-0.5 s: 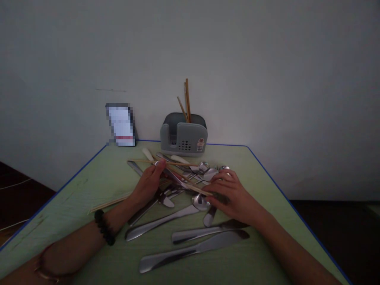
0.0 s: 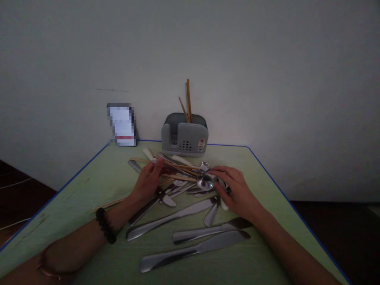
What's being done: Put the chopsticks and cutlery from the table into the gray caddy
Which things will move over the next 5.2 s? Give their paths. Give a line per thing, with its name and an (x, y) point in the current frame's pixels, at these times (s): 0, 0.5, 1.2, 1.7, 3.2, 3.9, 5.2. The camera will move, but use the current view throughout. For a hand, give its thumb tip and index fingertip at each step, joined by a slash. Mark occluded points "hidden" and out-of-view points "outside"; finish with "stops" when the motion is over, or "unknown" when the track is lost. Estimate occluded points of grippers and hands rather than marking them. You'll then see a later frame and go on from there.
wooden chopstick: (181, 169) (181, 169) (181, 169) (181, 169) (181, 169) (198, 173) (226, 99)
pair of pale bamboo chopsticks: (181, 178) (186, 180) (188, 185) stops
small steel spoon: (191, 180) (201, 177) (230, 163) (220, 164) (223, 166) stops
left hand: (164, 156)/(172, 168) (179, 175)/(182, 174) (181, 182)/(183, 184) (181, 179)/(182, 168) (183, 183)/(186, 181) (177, 175)/(180, 172) (174, 137)/(166, 119)
right hand: (215, 183)/(208, 174) (221, 172)/(218, 175) (249, 157)/(245, 164) (240, 166)/(235, 167) (211, 185)/(208, 183) (225, 174)/(223, 175) (228, 116)/(224, 124)

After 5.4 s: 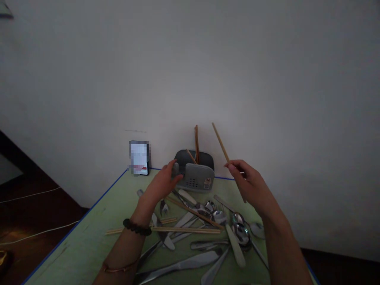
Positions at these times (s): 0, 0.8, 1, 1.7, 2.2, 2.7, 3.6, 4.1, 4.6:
wooden chopstick: (229, 162) (232, 155) (260, 146) (201, 152) stops
wooden chopstick: (195, 212) (195, 212) (195, 212) (195, 212) (195, 212) (195, 212) (195, 212) (187, 214) (188, 209)
left hand: (180, 174)/(177, 160) (181, 173)/(180, 163) (181, 174)/(180, 164) (183, 176)/(180, 163) (182, 177)/(181, 164) (182, 177)/(180, 163) (175, 204)/(179, 203) (163, 225)/(169, 215) (161, 219)/(162, 224)
right hand: (230, 164)/(225, 166) (228, 162)/(226, 162) (246, 156)/(243, 153) (204, 156)/(202, 156) (199, 163)/(197, 155) (199, 151)/(199, 150) (209, 214)/(206, 206) (204, 232)/(199, 217) (211, 217)/(208, 216)

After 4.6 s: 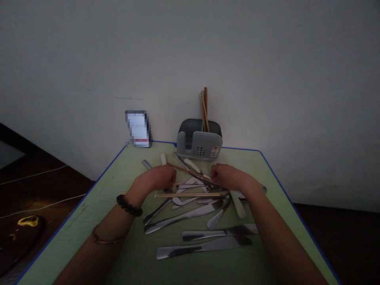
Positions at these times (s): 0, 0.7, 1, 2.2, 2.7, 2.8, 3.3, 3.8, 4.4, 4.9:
wooden chopstick: (193, 174) (193, 169) (195, 167) (201, 160) (201, 160) (199, 160) (192, 160) (194, 163) (205, 160) (186, 165)
pair of pale bamboo chopsticks: (189, 195) (189, 195) (189, 195) (191, 197) (189, 197) (188, 197) (184, 199) (184, 203) stops
steel spoon: hidden hidden hidden (206, 174) (208, 175) (207, 176) (199, 176) (199, 177) (208, 170) (196, 164)
white-handled fork: (194, 167) (194, 167) (194, 167) (194, 167) (194, 167) (194, 167) (190, 166) (189, 168) (187, 171) (186, 170)
left hand: (169, 183)/(170, 186) (185, 186)/(184, 185) (187, 187)/(186, 183) (191, 184)/(195, 175) (184, 189)/(190, 174) (183, 191)/(190, 172) (178, 194)/(186, 169) (183, 197)/(191, 166) (186, 192)/(187, 165) (179, 187)/(184, 164)
right hand: (215, 178)/(212, 179) (218, 178)/(215, 179) (220, 172)/(217, 174) (225, 168)/(220, 169) (227, 166)/(221, 167) (225, 166)/(220, 167) (217, 170)/(211, 170) (214, 173)/(211, 171) (228, 165)/(225, 166) (212, 166)/(208, 161)

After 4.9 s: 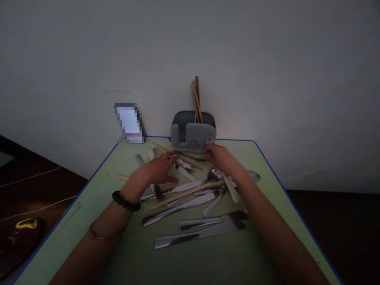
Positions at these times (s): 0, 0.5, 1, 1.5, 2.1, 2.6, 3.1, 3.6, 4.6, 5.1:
wooden chopstick: (183, 158) (183, 158) (181, 160) (179, 158) (180, 161) (182, 163) (193, 160) (210, 154) (192, 148) (205, 153)
white-handled fork: (183, 164) (183, 164) (183, 164) (178, 163) (181, 172) (180, 175) (180, 170) stops
left hand: (175, 180)/(179, 157) (156, 183)/(161, 176) (165, 183)/(164, 181) (173, 178)/(171, 175) (171, 172)/(172, 164) (166, 175)/(172, 167) (172, 163)/(173, 156) (191, 161)/(187, 167) (171, 154)/(168, 160) (172, 153)/(175, 156)
right hand: (207, 157)/(203, 153) (218, 174)/(215, 161) (198, 169)/(199, 161) (198, 170)/(197, 167) (200, 178)/(197, 176) (199, 170)/(197, 169) (219, 161)/(213, 164) (234, 149)/(234, 150) (217, 137)/(220, 147) (206, 155)/(208, 161)

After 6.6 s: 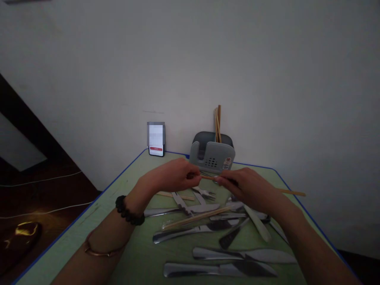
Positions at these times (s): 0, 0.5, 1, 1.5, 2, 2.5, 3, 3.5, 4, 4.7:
wooden chopstick: (248, 184) (242, 179) (245, 177) (247, 178) (249, 178) (247, 172) (257, 170) (266, 153) (286, 116) (219, 131)
left hand: (199, 178)/(193, 185) (200, 174)/(197, 181) (205, 173)/(189, 183) (200, 170)/(192, 176) (199, 172)/(189, 178) (203, 171)/(193, 178) (191, 170)/(199, 167) (204, 157)/(198, 136) (207, 160)/(201, 143) (206, 160)/(201, 143)
right hand: (216, 178)/(221, 187) (217, 175)/(217, 180) (218, 174)/(216, 177) (218, 172)/(216, 174) (217, 173)/(214, 175) (222, 170)/(218, 172) (247, 146)/(243, 154) (271, 137)/(260, 140) (297, 107)/(283, 114) (220, 135)/(218, 134)

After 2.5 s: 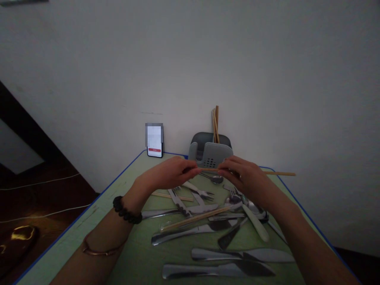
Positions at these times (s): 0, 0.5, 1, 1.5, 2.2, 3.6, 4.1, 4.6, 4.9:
wooden chopstick: (243, 172) (253, 170) (262, 153) (281, 116) (216, 132) stops
left hand: (200, 172)/(191, 178) (189, 171)/(197, 168) (202, 157)/(196, 137) (205, 161)/(199, 144) (205, 161)/(199, 144) (200, 161)/(196, 140) (195, 167)/(191, 145) (188, 195)/(190, 181) (187, 194)/(184, 177)
right hand: (219, 170)/(216, 172) (244, 146)/(240, 155) (267, 138)/(257, 140) (292, 108)/(279, 114) (218, 136)/(216, 134) (225, 141)/(224, 137) (233, 195)/(231, 180) (221, 206)/(219, 190) (223, 206)/(221, 193)

